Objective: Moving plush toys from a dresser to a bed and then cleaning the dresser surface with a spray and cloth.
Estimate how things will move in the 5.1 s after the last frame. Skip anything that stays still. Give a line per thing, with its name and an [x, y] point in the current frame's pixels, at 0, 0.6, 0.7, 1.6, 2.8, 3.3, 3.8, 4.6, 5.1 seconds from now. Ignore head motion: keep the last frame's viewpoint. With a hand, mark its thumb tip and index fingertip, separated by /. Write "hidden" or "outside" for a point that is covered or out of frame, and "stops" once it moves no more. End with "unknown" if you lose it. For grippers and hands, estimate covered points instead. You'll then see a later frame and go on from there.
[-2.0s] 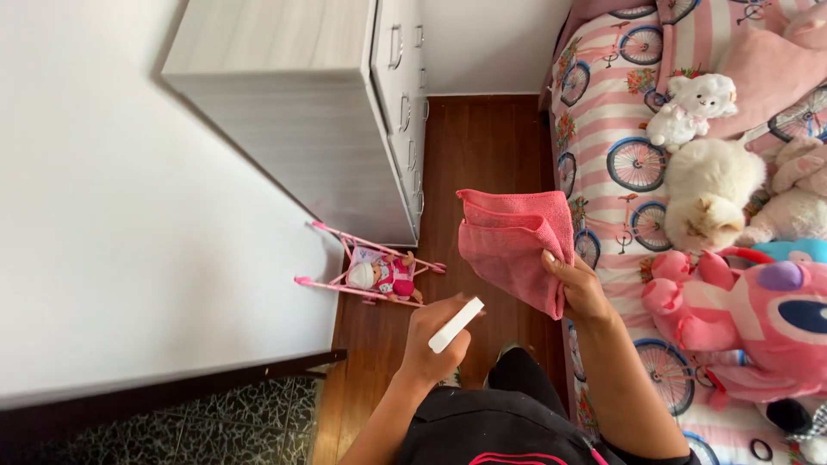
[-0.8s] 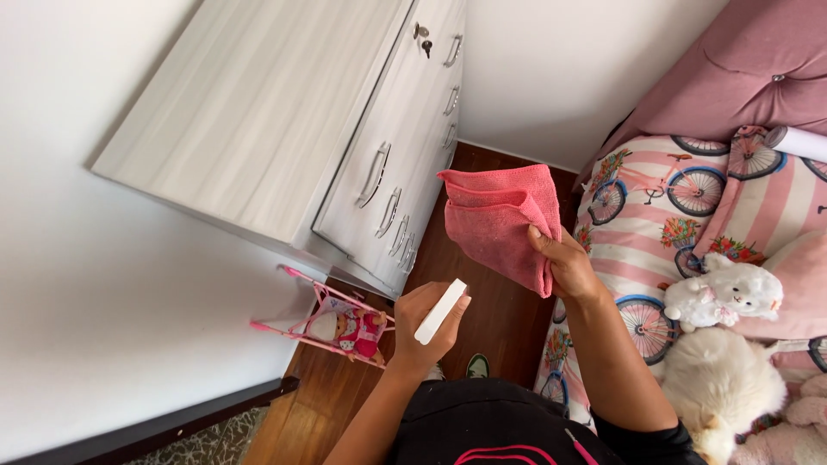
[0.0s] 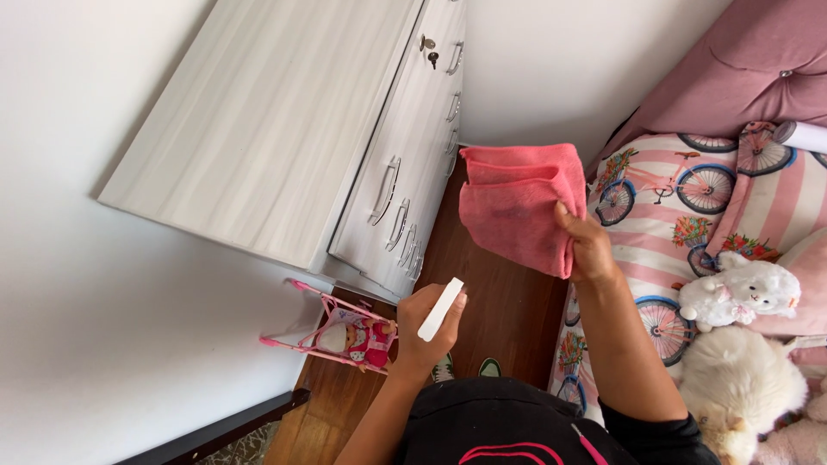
pink cleaning cloth: [521, 207] [534, 212] [543, 215] [531, 183] [306, 33] [326, 144] [162, 154] [203, 174] [220, 184]
clear green spray bottle with white trigger: [439, 315] [459, 319] [463, 317] [479, 291] [372, 183] [388, 193] [376, 244] [275, 268] [272, 273]
left hand: [461, 292]/[460, 301] [482, 297]/[478, 308] [489, 294]/[484, 306] [492, 259]/[498, 265] [373, 150]/[381, 157] [378, 167]/[393, 174] [351, 217]/[370, 223] [242, 250]/[247, 252] [243, 253]/[249, 254]
right hand: [561, 204]/[542, 186] [574, 210]/[554, 193] [582, 210]/[563, 191] [569, 171]/[539, 162] [283, 64]/[255, 42] [353, 167]/[315, 190] [168, 181]/[129, 191] [224, 197]/[184, 220] [248, 204]/[194, 223]

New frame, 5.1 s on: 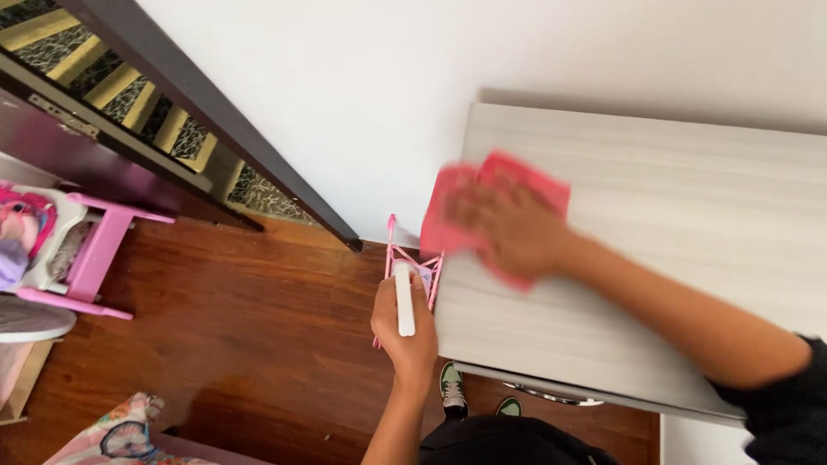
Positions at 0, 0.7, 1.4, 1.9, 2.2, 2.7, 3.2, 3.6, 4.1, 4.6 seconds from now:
pink cleaning cloth: [496, 217] [584, 178] [518, 224] [684, 330] [701, 208] [804, 323] [708, 286] outside [548, 351] [658, 387]
clear green spray bottle with white trigger: [404, 306] [408, 301] [402, 298] [398, 240] [551, 221] [660, 205] [591, 205] [585, 216] stops
left hand: [417, 279]/[418, 283] [426, 278]/[423, 275] [416, 270]/[418, 267] [429, 177]/[433, 182] [617, 131]/[617, 136] outside/[796, 118] [706, 219]/[644, 165] [623, 323]/[571, 290] [457, 425]/[443, 423] [597, 418]/[606, 428]
right hand: [480, 249]/[447, 206] [546, 193]/[538, 148] [485, 243]/[478, 196] [650, 348]/[629, 297] [656, 223]/[653, 172] [765, 341]/[743, 281] [680, 313]/[659, 261] outside [535, 399]/[494, 353] [637, 431]/[599, 382]

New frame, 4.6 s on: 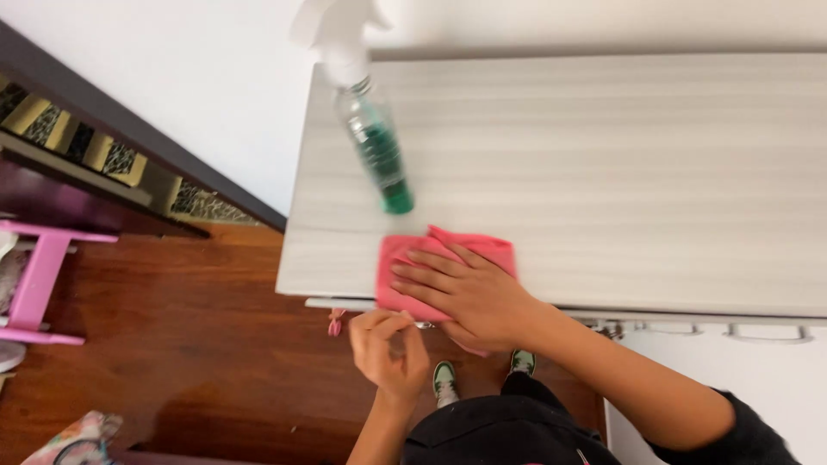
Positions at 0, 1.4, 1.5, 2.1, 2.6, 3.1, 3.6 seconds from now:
pink cleaning cloth: [447, 278] [668, 156] [690, 124] outside [678, 180] outside outside
left hand: [402, 313]/[400, 316] [677, 189]/[657, 148] [714, 195]/[692, 148] [697, 210]/[670, 169] [727, 190]/[706, 163] [711, 196]/[691, 187] [727, 203]/[719, 191]
right hand: [435, 318]/[395, 279] [649, 182]/[623, 143] [674, 141]/[651, 98] outside [655, 212]/[641, 163] outside [784, 147]/[795, 95]

